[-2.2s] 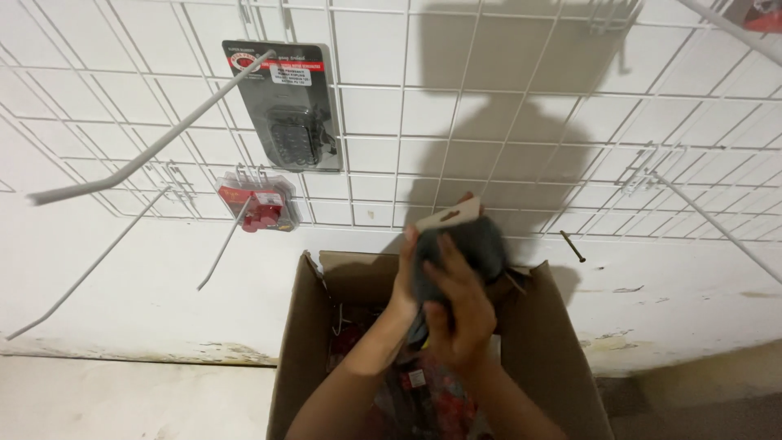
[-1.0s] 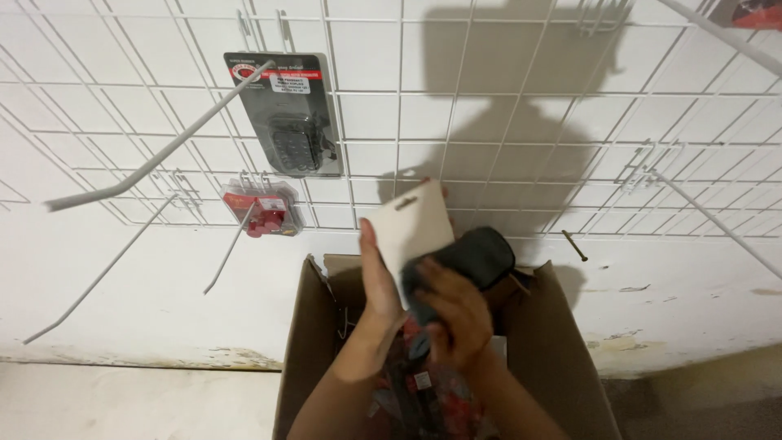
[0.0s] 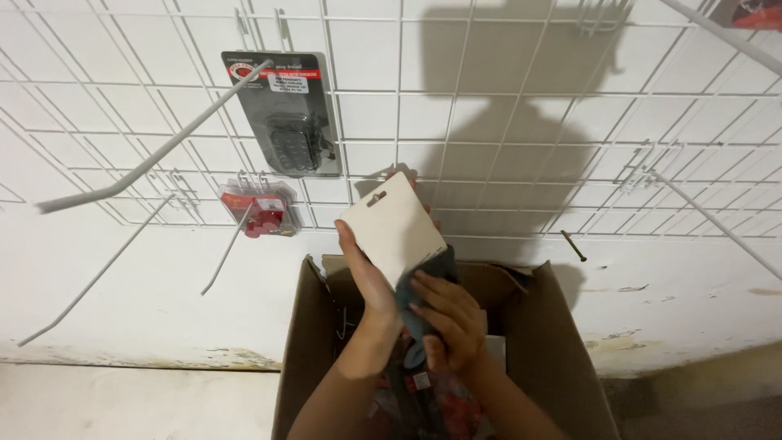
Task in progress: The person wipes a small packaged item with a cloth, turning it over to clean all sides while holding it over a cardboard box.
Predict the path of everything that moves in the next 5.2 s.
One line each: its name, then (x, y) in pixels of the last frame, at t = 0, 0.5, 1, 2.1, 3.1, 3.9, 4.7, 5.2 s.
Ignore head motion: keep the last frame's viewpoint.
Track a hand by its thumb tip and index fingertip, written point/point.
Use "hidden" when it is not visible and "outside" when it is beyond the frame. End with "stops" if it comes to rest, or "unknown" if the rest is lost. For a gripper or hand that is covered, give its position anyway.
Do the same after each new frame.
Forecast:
black and red blister pack with white back: (396, 232) (410, 233) (429, 233) (443, 243) (414, 242) (429, 250) (390, 231) (421, 247)
dark gray and yellow cloth: (428, 284) (431, 281) (432, 272) (456, 263) (453, 260) (464, 246) (419, 285) (478, 253)
left hand: (340, 227)/(388, 194) (369, 237)/(412, 213) (382, 239)/(421, 232) (413, 219)/(437, 217) (371, 210)/(408, 197) (395, 216)/(403, 213) (330, 224)/(369, 201) (381, 211)/(421, 199)
right hand: (422, 331)/(413, 307) (423, 310)/(418, 288) (436, 304)/(422, 274) (447, 288)/(444, 257) (431, 292)/(433, 272) (457, 247)/(462, 229) (407, 329)/(403, 303) (464, 274)/(456, 253)

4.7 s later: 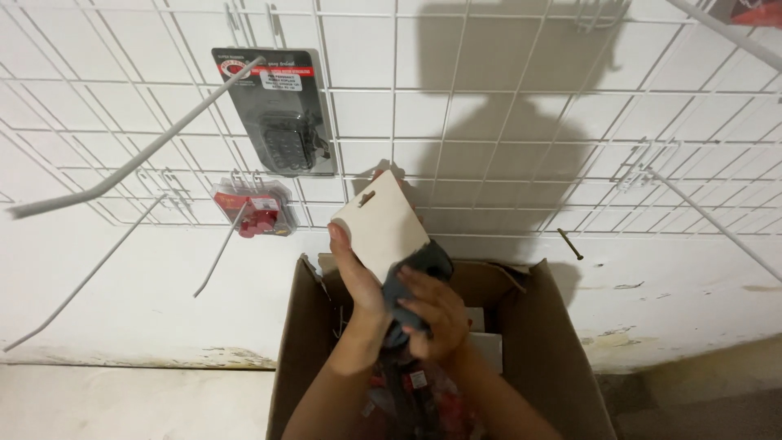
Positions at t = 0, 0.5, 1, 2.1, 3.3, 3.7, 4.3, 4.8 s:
black and red blister pack with white back: (384, 227) (415, 243) (437, 230) (443, 220) (450, 218) (446, 221) (436, 236) (430, 247)
dark gray and yellow cloth: (413, 281) (472, 249) (456, 260) (460, 255) (461, 249) (460, 250) (454, 246) (452, 250)
left hand: (322, 221)/(363, 197) (373, 207)/(415, 195) (394, 208)/(421, 205) (406, 226)/(433, 216) (408, 225)/(440, 227) (416, 224)/(448, 221) (423, 204)/(454, 204) (419, 203)/(454, 197)
right hand: (401, 326)/(397, 299) (458, 271)/(450, 249) (410, 302)/(412, 276) (433, 271)/(431, 245) (438, 273)/(435, 248) (436, 268)/(431, 244) (443, 262)/(437, 239) (442, 269)/(436, 252)

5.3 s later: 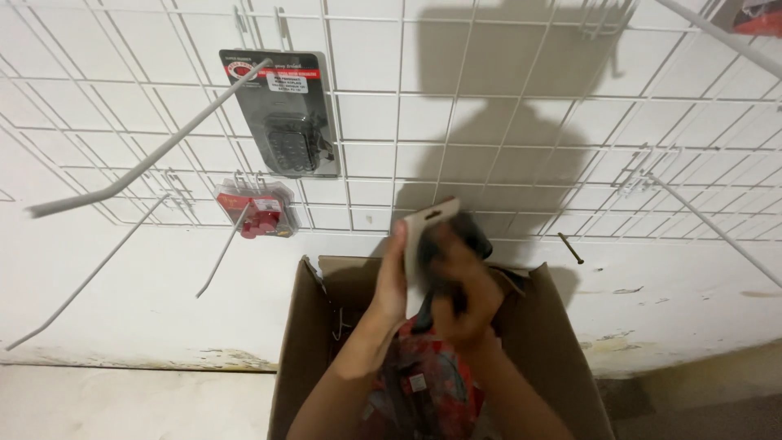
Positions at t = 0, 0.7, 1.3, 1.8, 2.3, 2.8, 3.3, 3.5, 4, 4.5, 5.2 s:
black and red blister pack with white back: (425, 247) (391, 240) (409, 237) (417, 251) (427, 254) (436, 231) (433, 257) (435, 226) (423, 258) (428, 259) (419, 237)
dark gray and yellow cloth: (455, 254) (454, 261) (431, 283) (457, 255) (456, 257) (453, 256) (471, 237) (448, 254) (457, 243) (463, 242) (440, 295)
left hand: (395, 219)/(428, 216) (334, 218)/(387, 194) (356, 222)/(398, 209) (379, 224)/(419, 202) (393, 217)/(440, 201) (406, 215)/(447, 204) (404, 218)/(447, 202) (399, 226)/(434, 218) (396, 216)/(445, 207) (400, 222)/(446, 209) (416, 233)/(396, 192)
right hand: (441, 284)/(433, 268) (449, 294)/(440, 282) (427, 321)/(411, 303) (450, 271)/(444, 261) (447, 281)/(440, 264) (435, 288)/(423, 269) (472, 251)/(465, 232) (428, 289)/(413, 269) (450, 261)/(441, 240) (459, 263)/(458, 238) (428, 292)/(445, 253)

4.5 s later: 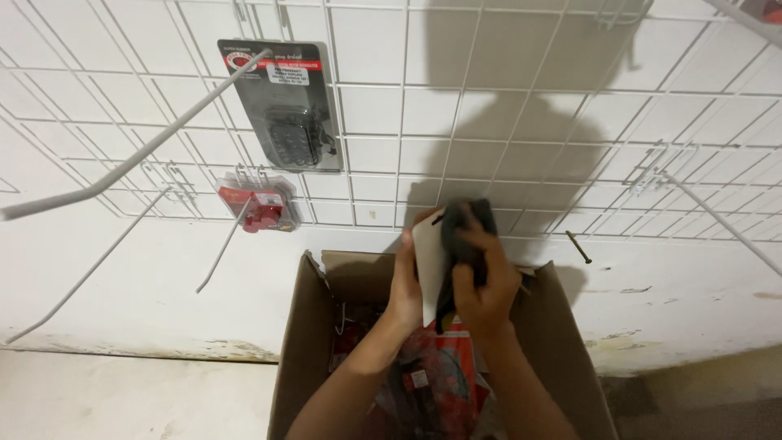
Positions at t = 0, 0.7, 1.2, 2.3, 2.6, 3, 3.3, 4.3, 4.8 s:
black and red blister pack with white back: (430, 259) (420, 238) (451, 244) (464, 235) (449, 263) (450, 264) (442, 257) (387, 228) (405, 232)
dark gray and yellow cloth: (466, 242) (442, 297) (524, 265) (478, 258) (482, 252) (484, 251) (480, 247) (427, 294) (439, 317)
left hand: (401, 221)/(449, 208) (417, 234)/(397, 192) (445, 233)/(440, 195) (414, 234)/(451, 223) (427, 250)/(438, 230) (440, 207)/(463, 206) (406, 218)/(433, 212) (340, 215)/(378, 181) (364, 243)/(392, 187)
right hand: (461, 263)/(461, 238) (429, 293)/(447, 253) (513, 236)/(544, 236) (437, 289)/(435, 259) (457, 288)/(449, 252) (468, 272)/(446, 243) (481, 251)/(462, 224) (432, 332)/(404, 299) (443, 318)/(422, 281)

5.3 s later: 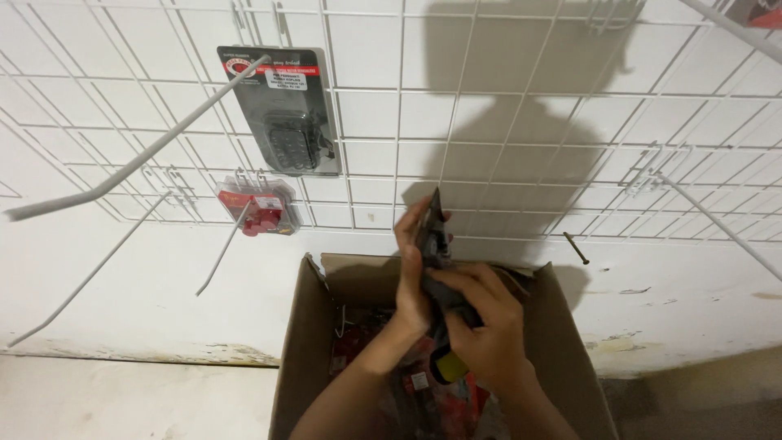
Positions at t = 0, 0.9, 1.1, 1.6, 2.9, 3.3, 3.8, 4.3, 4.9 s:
black and red blister pack with white back: (434, 242) (445, 248) (460, 255) (464, 261) (454, 262) (458, 265) (456, 269) stops
dark gray and yellow cloth: (452, 312) (465, 297) (468, 292) (480, 278) (477, 281) (486, 279) (474, 272) stops
left hand: (412, 252)/(428, 202) (408, 227)/(464, 219) (439, 234)/(479, 220) (445, 219)/(472, 224) (434, 260)/(438, 232) (416, 228)/(432, 234) (441, 227)/(463, 217) (435, 229)/(464, 227) (432, 229)/(462, 228)
right hand: (450, 312)/(434, 275) (476, 307)/(453, 271) (483, 283)/(474, 248) (494, 270)/(487, 245) (492, 263)/(470, 246) (505, 256)/(487, 235) (478, 269)/(463, 248) (473, 264)/(460, 246) (472, 263)/(455, 248)

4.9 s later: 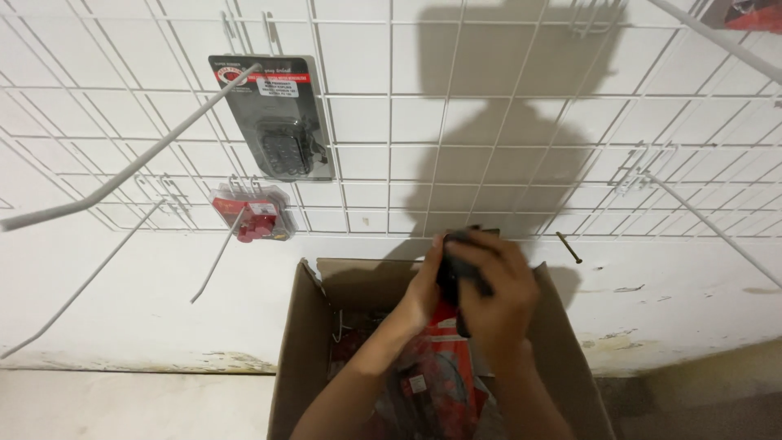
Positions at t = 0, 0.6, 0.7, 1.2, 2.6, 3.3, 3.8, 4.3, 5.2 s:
black and red blister pack with white back: (450, 274) (447, 265) (432, 257) (417, 247) (450, 244) (457, 262) (442, 257) (444, 264) (452, 270)
dark gray and yellow cloth: (467, 271) (482, 270) (469, 280) (459, 295) (458, 300) (475, 293) (461, 300) (475, 279) (467, 275)
left hand: (424, 231)/(454, 230) (434, 252)/(438, 231) (413, 215)/(413, 218) (388, 212)/(422, 206) (431, 253)/(452, 226) (436, 246)/(460, 234) (412, 237)/(443, 224) (417, 230)/(437, 222) (438, 222)/(468, 220)
right hand: (463, 264)/(444, 249) (481, 249)/(470, 234) (471, 260)/(462, 242) (458, 279)/(453, 257) (446, 293)/(454, 266) (481, 294)/(475, 262) (464, 306)/(452, 274) (483, 257)/(478, 239) (459, 267)/(449, 252)

